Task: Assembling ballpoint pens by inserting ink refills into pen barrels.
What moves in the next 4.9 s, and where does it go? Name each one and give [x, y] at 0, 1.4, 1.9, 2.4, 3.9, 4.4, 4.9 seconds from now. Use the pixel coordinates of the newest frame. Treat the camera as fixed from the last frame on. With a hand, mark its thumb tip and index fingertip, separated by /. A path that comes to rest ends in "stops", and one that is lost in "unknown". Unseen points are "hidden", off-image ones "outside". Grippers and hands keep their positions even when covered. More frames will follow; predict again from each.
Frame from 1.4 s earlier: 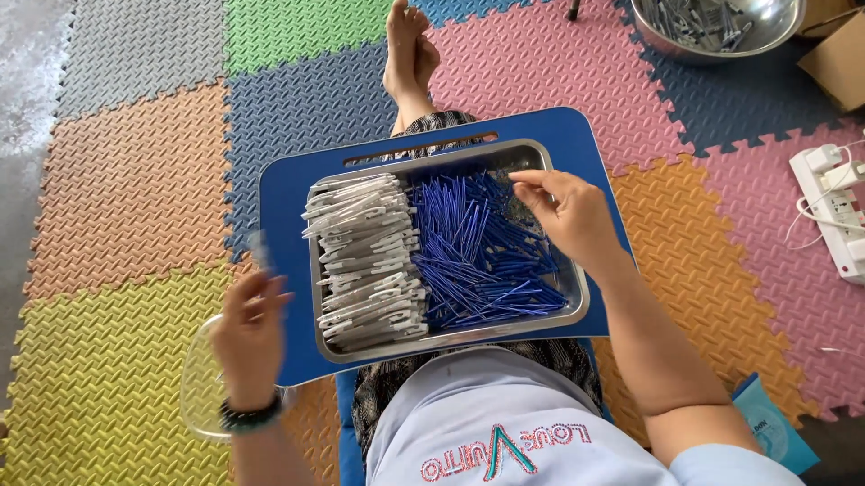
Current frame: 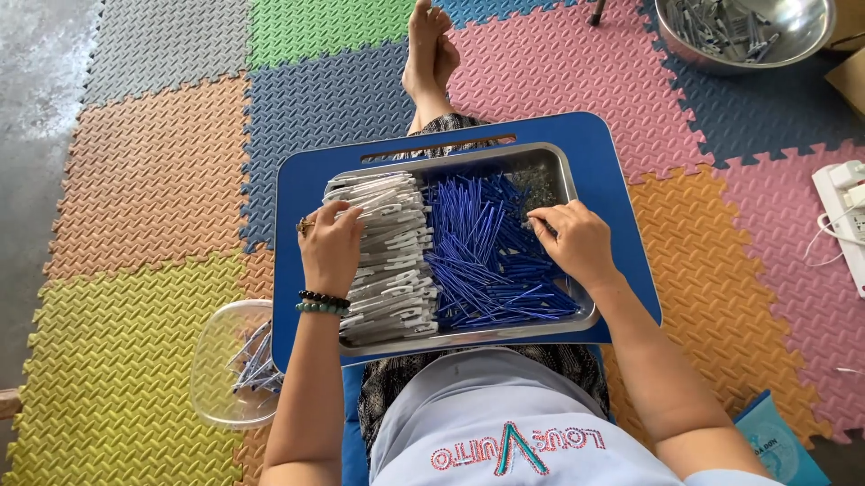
white pen barrel: hidden [475, 278] [475, 280] [478, 278] [482, 295] stops
blue ink refill: hidden hidden hidden hidden hidden [486, 258] [508, 243]
left hand: [361, 220]/[359, 210] [479, 293]/[480, 275] [476, 292]/[482, 282] [475, 289]/[480, 272] [482, 303]/[486, 284] [483, 304]/[484, 280] [478, 305]/[479, 270]
right hand: [535, 218]/[535, 221] [529, 226]/[533, 227] [528, 226]/[528, 227] [502, 254]/[504, 241] [473, 256]/[469, 241] [482, 245]/[483, 235] [512, 247]/[521, 201]

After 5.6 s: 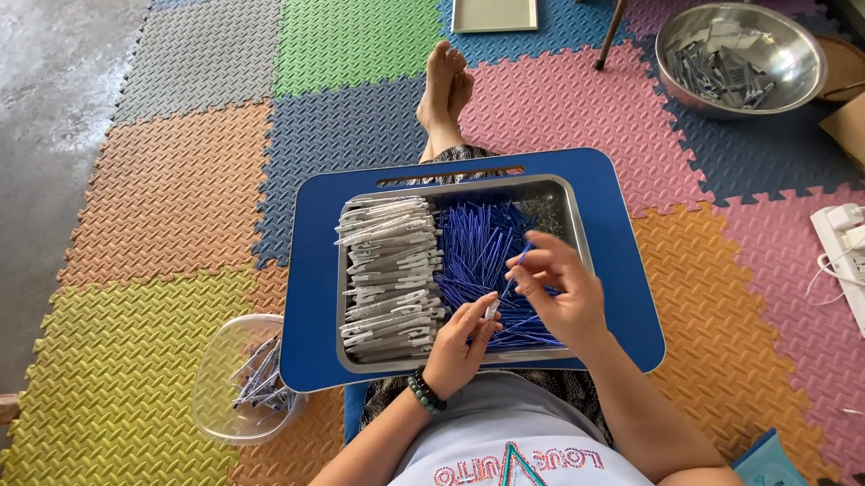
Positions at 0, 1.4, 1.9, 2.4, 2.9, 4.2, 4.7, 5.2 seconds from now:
white pen barrel: [491, 311] [483, 304] [484, 306] [477, 303] [485, 306] [486, 309] [491, 305] [499, 295]
left hand: [489, 324]/[493, 289] [482, 318]/[479, 285] [483, 320]/[478, 285] [480, 319]/[472, 282] [486, 323]/[482, 289] [484, 321]/[490, 305] stops
right hand: [517, 273]/[530, 231] [514, 262]/[515, 258] [513, 271]/[509, 255] [549, 274]/[533, 240] [495, 280]/[494, 251] [490, 292]/[479, 268] [493, 288]/[488, 263] [512, 270]/[499, 251]

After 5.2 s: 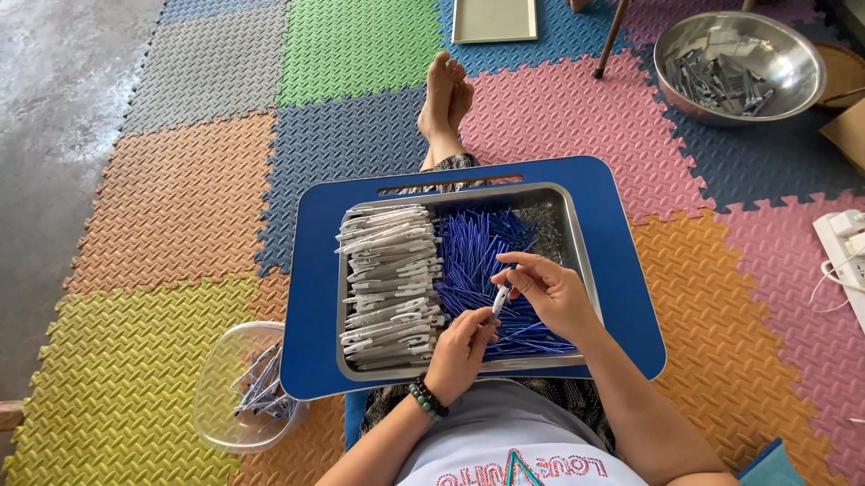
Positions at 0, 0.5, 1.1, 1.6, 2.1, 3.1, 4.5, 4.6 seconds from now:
white pen barrel: [500, 300] [501, 301] [501, 298] [489, 293] [468, 262] [478, 281] stops
left hand: [489, 327]/[494, 311] [489, 325]/[494, 310] [488, 325]/[492, 310] [482, 321]/[485, 305] [451, 295]/[459, 275] [452, 311]/[462, 293] stops
right hand: [512, 275]/[500, 256] [517, 269]/[504, 252] [517, 263]/[506, 244] [505, 254]/[493, 252] [486, 220]/[472, 226] [497, 237]/[503, 275] [498, 239]/[511, 269] [498, 237]/[515, 269]

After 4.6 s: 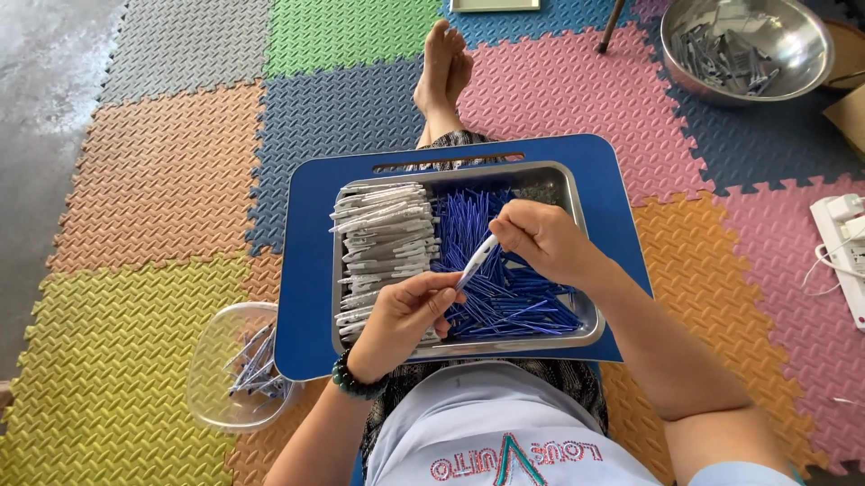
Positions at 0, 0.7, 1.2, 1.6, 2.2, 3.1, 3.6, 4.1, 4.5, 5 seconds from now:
white pen barrel: [477, 261] [479, 264] [223, 328] [240, 366] stops
white pen barrel: hidden hidden hidden hidden hidden hidden [448, 280] [482, 305] stops
left hand: [449, 296]/[460, 277] [452, 299]/[461, 279] [224, 353]/[225, 343] [323, 283]/[322, 268] [369, 233]/[369, 223] [360, 237]/[356, 229] [449, 277]/[444, 267] [491, 311]/[485, 300] [492, 311]/[491, 299] [492, 313]/[496, 297]
right hand: [495, 220]/[512, 253] [492, 220]/[513, 266] [540, 248]/[540, 246] [530, 248]/[534, 247] [534, 241]/[534, 240] [538, 240]/[538, 240] [539, 239]/[538, 241] [485, 298]/[484, 290] [489, 302]/[485, 297] [492, 305]/[491, 302]

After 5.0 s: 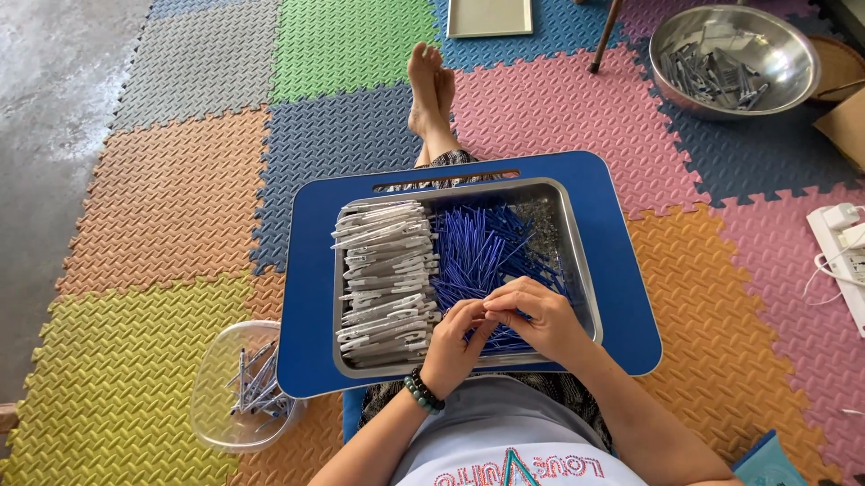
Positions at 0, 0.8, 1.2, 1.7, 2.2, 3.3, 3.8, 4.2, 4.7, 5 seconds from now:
blue ink refill: hidden hidden hidden [511, 257] [494, 291] hidden hidden hidden hidden hidden
left hand: [491, 320]/[493, 304] [478, 320]/[477, 294] [480, 321]/[481, 296] [476, 314]/[475, 288] [481, 320]/[482, 295] [479, 320]/[477, 293] [478, 318]/[476, 290] [478, 318]/[475, 289] [481, 320]/[479, 291] [482, 321]/[483, 296]
right hand: [489, 311]/[488, 309] [523, 249]/[522, 248] [521, 245]/[524, 253] [520, 245]/[524, 244] [500, 283]/[492, 278] [522, 278]/[519, 276] [527, 302]/[528, 294] [527, 305]/[530, 299] [506, 294]/[496, 287] [498, 289]/[488, 273]

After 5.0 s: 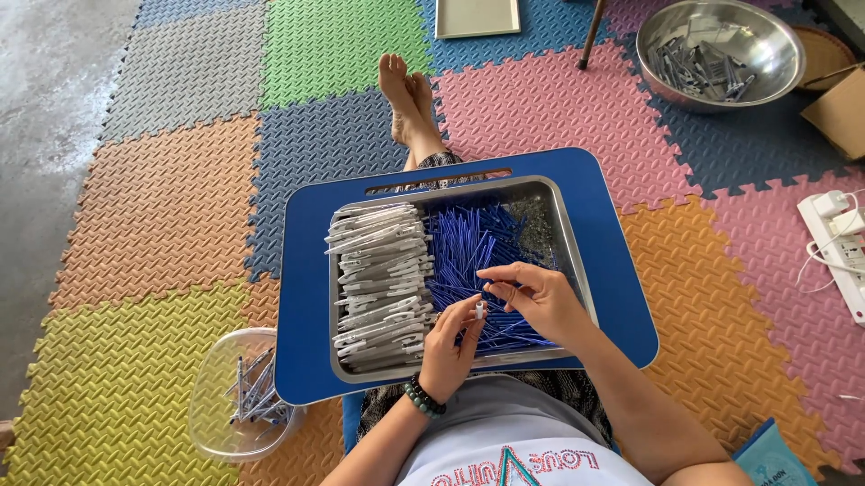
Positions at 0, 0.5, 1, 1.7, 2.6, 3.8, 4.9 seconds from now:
white pen barrel: [478, 311] [480, 312] [478, 315] [483, 305] [487, 278] [222, 305] hidden
left hand: [477, 319]/[477, 294] [478, 320]/[478, 295] [479, 320]/[478, 297] [479, 315]/[480, 294] [463, 317]/[472, 303] [241, 334]/[237, 331] [377, 233]/[377, 223]
right hand: [491, 287]/[481, 271] [481, 298]/[475, 270] [475, 303]/[470, 279] [484, 295]/[484, 268] [510, 235]/[510, 242] [540, 245]/[541, 244] [533, 260]/[528, 250]

